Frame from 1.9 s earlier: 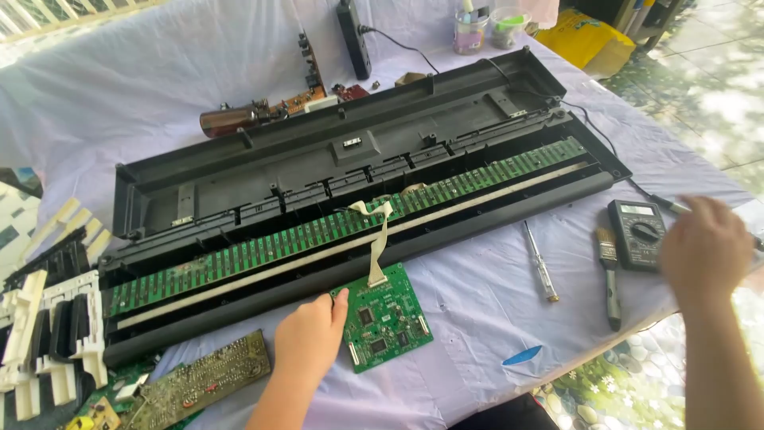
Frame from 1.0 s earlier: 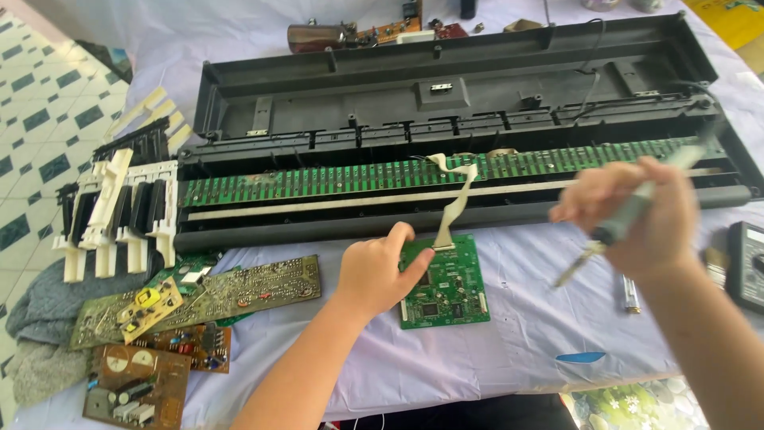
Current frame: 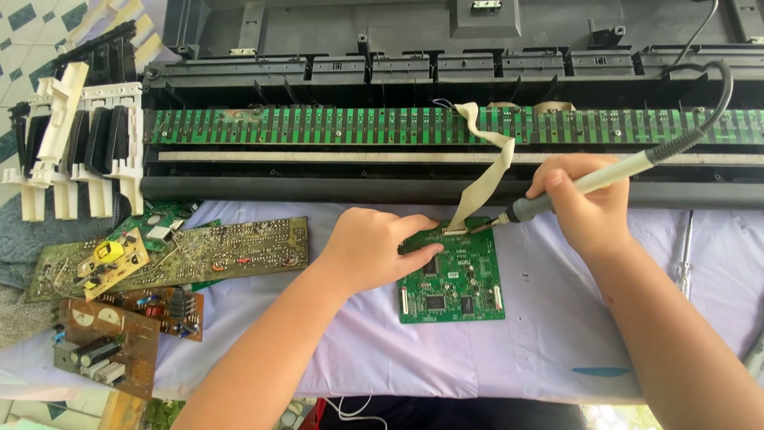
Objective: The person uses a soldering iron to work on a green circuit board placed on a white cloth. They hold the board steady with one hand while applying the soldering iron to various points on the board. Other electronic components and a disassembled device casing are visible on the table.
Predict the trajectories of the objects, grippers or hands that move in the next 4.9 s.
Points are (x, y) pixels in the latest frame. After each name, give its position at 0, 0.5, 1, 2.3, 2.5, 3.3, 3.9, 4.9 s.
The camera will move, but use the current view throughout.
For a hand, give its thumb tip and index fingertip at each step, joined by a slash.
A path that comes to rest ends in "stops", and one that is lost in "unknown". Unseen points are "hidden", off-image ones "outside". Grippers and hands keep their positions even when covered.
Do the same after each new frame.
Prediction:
grey and white soldering iron: (581, 186) (574, 193) (557, 200) (571, 190) (565, 188) (566, 184) (557, 196) (551, 196)
left hand: (437, 248)/(430, 229) (420, 236)/(426, 230) (421, 239)/(424, 229) (426, 247)/(428, 231) (429, 250)/(429, 228) (433, 266)/(429, 229) stops
right hand: (551, 168)/(533, 194) (547, 200)/(531, 203) (523, 197)/(521, 209) (534, 176)/(528, 201) (531, 171)/(525, 198) (533, 166)/(525, 195) (519, 195)/(517, 218) (521, 205)/(508, 209)

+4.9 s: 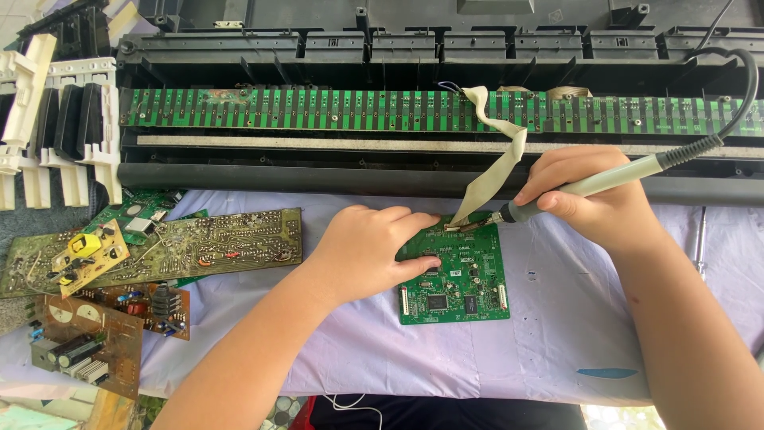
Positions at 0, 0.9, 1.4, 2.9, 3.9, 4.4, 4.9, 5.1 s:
grey and white soldering iron: (571, 191) (576, 191) (584, 188) (593, 228) (579, 228) (582, 230) (599, 215) (595, 217)
left hand: (436, 261)/(433, 221) (436, 257)/(432, 221) (436, 257)/(432, 221) (403, 224)/(434, 220) stops
right hand: (538, 200)/(521, 204) (533, 185)/(528, 205) (545, 173)/(536, 197) (545, 210)/(542, 223) (553, 217)/(525, 223) (555, 205)/(531, 220) (588, 183)/(547, 214) (579, 186)/(544, 216)

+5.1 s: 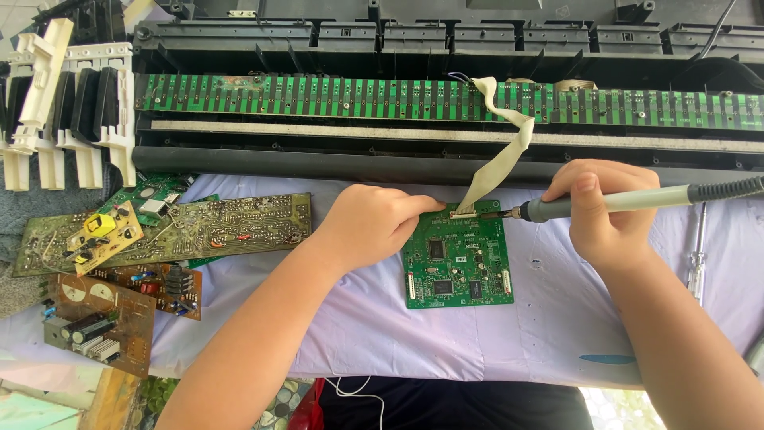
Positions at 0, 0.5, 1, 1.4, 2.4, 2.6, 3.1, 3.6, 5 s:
grey and white soldering iron: (600, 203) (598, 205) (579, 216) (594, 209) (580, 220) (593, 209) (588, 207) (574, 211) (577, 211)
right hand: (585, 172)/(550, 203) (580, 174)/(546, 204) (552, 192)/(523, 211) (573, 182)/(540, 206) (553, 197)/(533, 213) (564, 181)/(545, 203) (558, 181)/(539, 204) (543, 192)/(525, 208) (545, 185)/(528, 208)

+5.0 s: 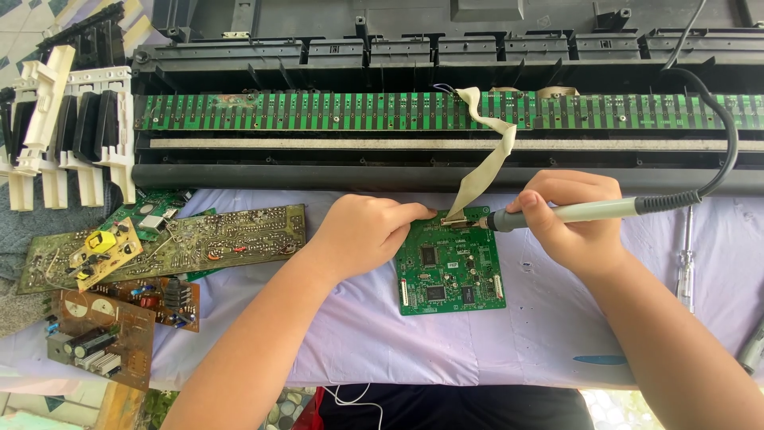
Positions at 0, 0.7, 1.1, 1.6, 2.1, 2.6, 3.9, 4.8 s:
grey and white soldering iron: (559, 214) (576, 204) (563, 208) (573, 203) (559, 208) (573, 200) (573, 201) (568, 209)
right hand: (525, 190)/(513, 213) (544, 177)/(525, 204) (524, 179)/(519, 207) (538, 177)/(525, 205) (521, 188)/(513, 209) (540, 174)/(527, 203) (533, 172)/(527, 202) (531, 179)/(531, 216)

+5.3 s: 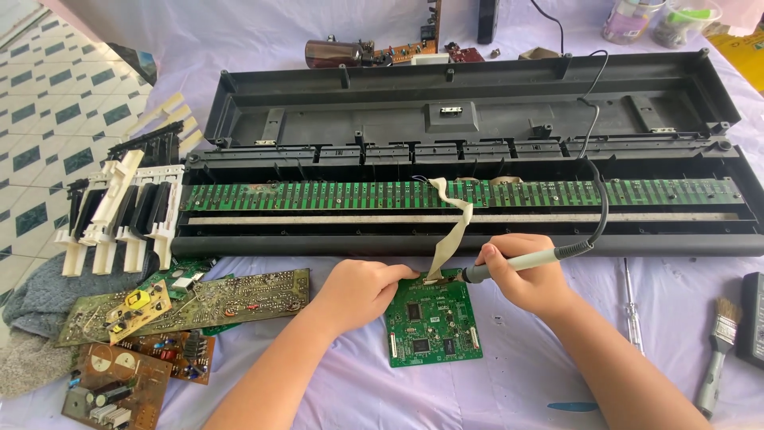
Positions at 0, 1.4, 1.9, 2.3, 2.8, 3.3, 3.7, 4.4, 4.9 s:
left hand: (394, 278)/(412, 277) (352, 328)/(362, 287) unknown

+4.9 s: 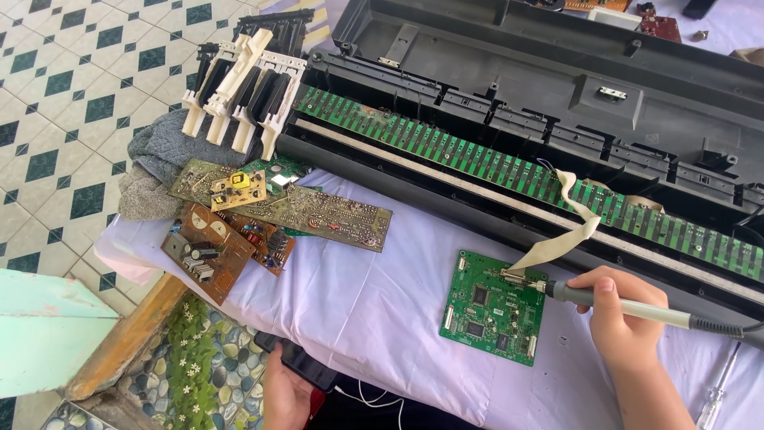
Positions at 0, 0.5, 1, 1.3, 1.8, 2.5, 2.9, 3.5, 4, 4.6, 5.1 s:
grey and white soldering iron: (621, 306) (621, 307) (620, 307) (619, 306) (620, 310) (638, 304) stops
black smartphone: (298, 361) (298, 361) (299, 361) (299, 362) (298, 363) (299, 362) (299, 364) (302, 367) (283, 371) stops
left hand: (279, 346)/(291, 338) (283, 354)/(292, 341) (281, 354)/(291, 342) (280, 352)/(294, 343) (275, 351)/(294, 343) (274, 352)/(293, 340) (271, 352)/(293, 338) (262, 351)/(287, 344) (243, 375)/(266, 355) (244, 371)/(267, 364) (249, 366)/(269, 359)
right hand: (603, 276)/(572, 290) (603, 276)/(573, 290) (603, 275)/(573, 290) (602, 276)/(572, 292) (605, 278)/(573, 295) (627, 275)/(591, 291) stops

